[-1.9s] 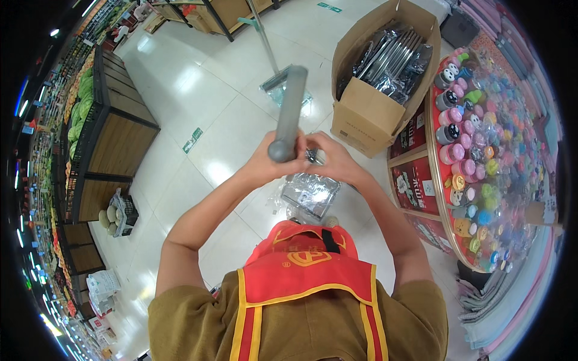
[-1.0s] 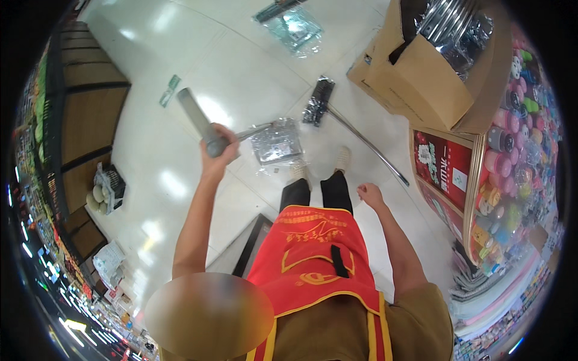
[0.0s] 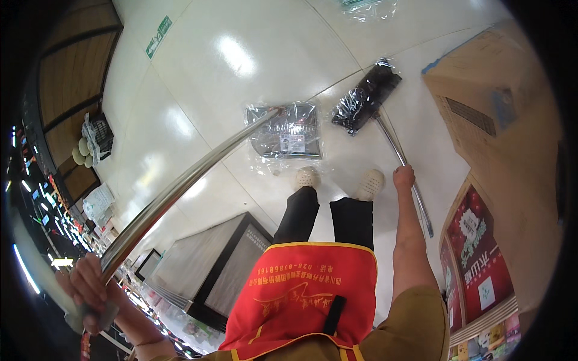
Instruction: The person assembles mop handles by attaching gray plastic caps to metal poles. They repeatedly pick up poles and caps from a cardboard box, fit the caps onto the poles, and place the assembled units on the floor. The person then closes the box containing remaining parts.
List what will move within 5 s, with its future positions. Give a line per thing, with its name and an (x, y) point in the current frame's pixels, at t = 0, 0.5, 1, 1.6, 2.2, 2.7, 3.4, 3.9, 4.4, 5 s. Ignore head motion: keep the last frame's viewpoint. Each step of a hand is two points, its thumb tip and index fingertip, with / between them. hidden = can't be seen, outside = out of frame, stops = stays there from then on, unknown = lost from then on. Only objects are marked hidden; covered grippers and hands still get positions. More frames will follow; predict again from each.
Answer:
gray long-handled dustpan: (217, 155) (230, 145) (222, 148) (140, 211) (167, 221) (167, 221) (167, 221) (167, 221) (167, 221) (174, 209)
broom with steel pole and gray grip: (396, 149) (392, 145) (380, 157) (408, 240) (468, 359) outside outside hidden (103, 340) (89, 313)
left hand: (91, 317)/(75, 294) (75, 330)/(74, 312) (84, 316)/(69, 292) (110, 231)/(109, 204) (208, 316)/(163, 276) (296, 354)/(291, 340) (243, 298)/(238, 282) (152, 255)/(117, 207) (154, 266)/(106, 208) (174, 274)/(115, 190)
right hand: (395, 172)/(399, 171) (392, 164)/(400, 156) (382, 173)/(388, 171) (403, 268)/(413, 259) (410, 353)/(417, 349) outside unknown

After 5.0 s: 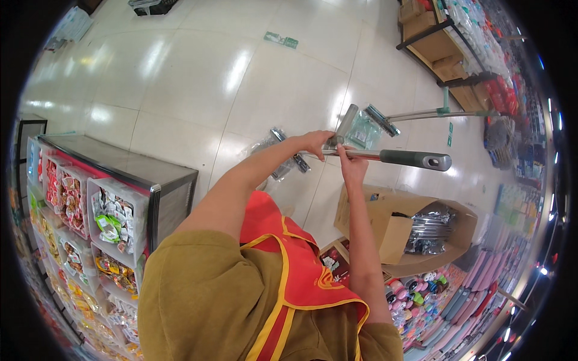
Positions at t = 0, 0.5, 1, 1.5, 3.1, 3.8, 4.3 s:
broom with steel pole and gray grip: (352, 153) (349, 153) (338, 151) (333, 146) (340, 148) stops
left hand: (322, 161)/(335, 136) (329, 157)/(332, 137) (332, 153)/(332, 139) (326, 150)/(328, 139) (333, 150)/(335, 135) (331, 156)/(335, 142) (330, 155)/(332, 143)
right hand: (339, 146)/(342, 149) (333, 146)/(334, 148) (329, 148)/(331, 148) (330, 144)/(331, 147) (329, 146)/(341, 138) (326, 148)/(330, 139) (328, 143)/(341, 133)

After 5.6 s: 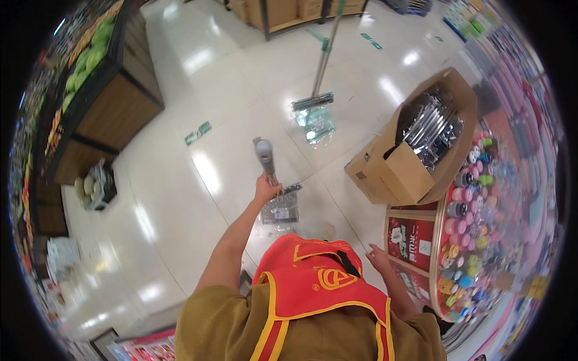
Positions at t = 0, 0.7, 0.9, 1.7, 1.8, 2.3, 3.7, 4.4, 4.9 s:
gray long-handled dustpan: (275, 194) (302, 146) (306, 133) (319, 108) (313, 111) (308, 113) stops
broom with steel pole and gray grip: (272, 178) (303, 128) (307, 115) (321, 82) (313, 86) (310, 93) stops
plastic-wrapped brown broom head: hidden hidden hidden hidden hidden (415, 162) (402, 179) (412, 177) (408, 177)
left hand: (281, 185)/(274, 177) (287, 144)/(281, 132) (290, 132)/(284, 121) (310, 109)/(303, 101) (302, 111)/(297, 102) (281, 114)/(274, 119) (401, 184)/(399, 174) (411, 180)/(408, 170) (406, 141)/(403, 122)
right hand: (365, 256)/(370, 244) (377, 239)/(377, 236) (385, 225)/(385, 221) (403, 199)/(403, 196) (404, 192)/(403, 188) (420, 174)/(420, 176) (404, 198)/(402, 199) (403, 194)/(401, 196) (409, 183)/(407, 185)

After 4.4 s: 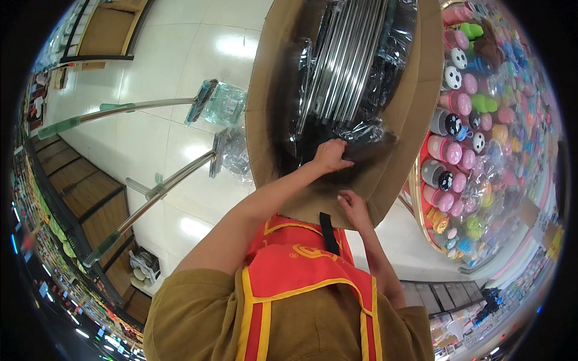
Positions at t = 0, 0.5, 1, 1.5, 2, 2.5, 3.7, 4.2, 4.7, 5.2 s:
long cardboard box: (345, 95) (345, 95) (345, 95) (345, 95) (345, 95) (345, 95) (355, 91) (355, 96) (359, 96) (361, 85)
plastic-wrapped brown broom head: (294, 86) (294, 86) (298, 75) (311, 81) (324, 92) (320, 100) (328, 98) stops
left hand: (349, 163)/(342, 145) (314, 114)/(292, 89) (298, 117)/(294, 103) (305, 111)/(299, 101) (324, 117)/(308, 98) (315, 124)/(293, 91) (271, 93)/(280, 91) (313, 107)/(293, 95) (303, 102)/(286, 89) (304, 107)/(286, 91)
right hand: (339, 198)/(341, 194) (340, 186)/(342, 180) (338, 179)/(341, 173) (339, 178)/(342, 172) (348, 174)/(351, 167) (397, 144)/(410, 137) (419, 144)/(406, 137) (402, 131)/(391, 126) (428, 117)/(432, 110) (392, 63)/(390, 70)

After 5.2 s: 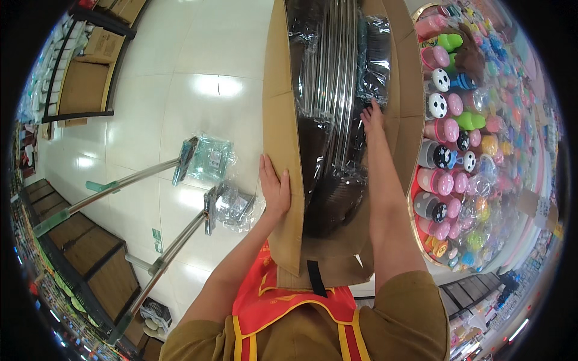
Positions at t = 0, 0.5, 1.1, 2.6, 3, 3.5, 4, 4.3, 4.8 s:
long cardboard box: (341, 140) (341, 136) (342, 139) (342, 129) (338, 149) (337, 157) (332, 161) stops
plastic-wrapped brown broom head: (312, 152) (312, 152) (312, 152) (310, 148) (330, 120) (330, 106) (324, 116) stops
plastic-wrapped dark broom head: (373, 61) (365, 56) (361, 54) stops
left hand: (286, 172)/(265, 157) (285, 175)/(265, 157) (284, 174)/(265, 157) (268, 171)/(257, 157) (269, 171)/(257, 155) (295, 190)/(275, 169) (246, 190)/(255, 181) (243, 190)/(254, 182) (242, 195)/(253, 187)
right hand: (370, 97)/(369, 103) (368, 83)/(369, 76) (365, 99)/(372, 88) (310, 163)/(315, 159) (339, 113)/(342, 113) (338, 133)/(346, 121) (323, 276)/(318, 259) (343, 291)/(332, 275) (354, 222)/(355, 215)

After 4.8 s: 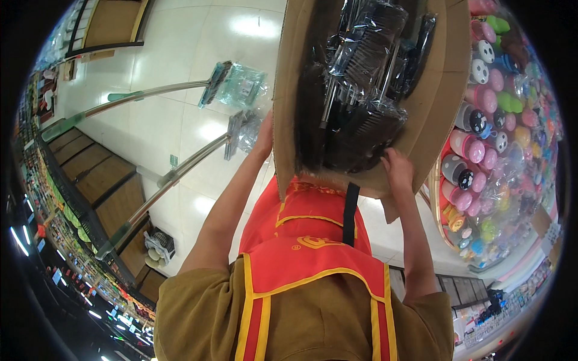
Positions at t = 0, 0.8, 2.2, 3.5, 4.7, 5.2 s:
long cardboard box: (368, 90) (367, 96) (359, 73) (378, 66) (381, 65) (381, 59)
plastic-wrapped brown broom head: (368, 47) (368, 47) (368, 47) (368, 47) (368, 47) (379, 30)
black-handled scissors: hidden hidden (356, 135) (496, 187) stops
left hand: (272, 110)/(284, 107) (284, 131)/(278, 107) (263, 125)/(265, 116) (314, 125)/(296, 99) (343, 141)/(333, 112) (339, 144)/(334, 118)
right hand: (382, 161)/(384, 154) (297, 164)/(305, 168) (364, 176)/(353, 165) (475, 187)/(484, 183) (355, 141)/(359, 140) (356, 37)/(373, 30)

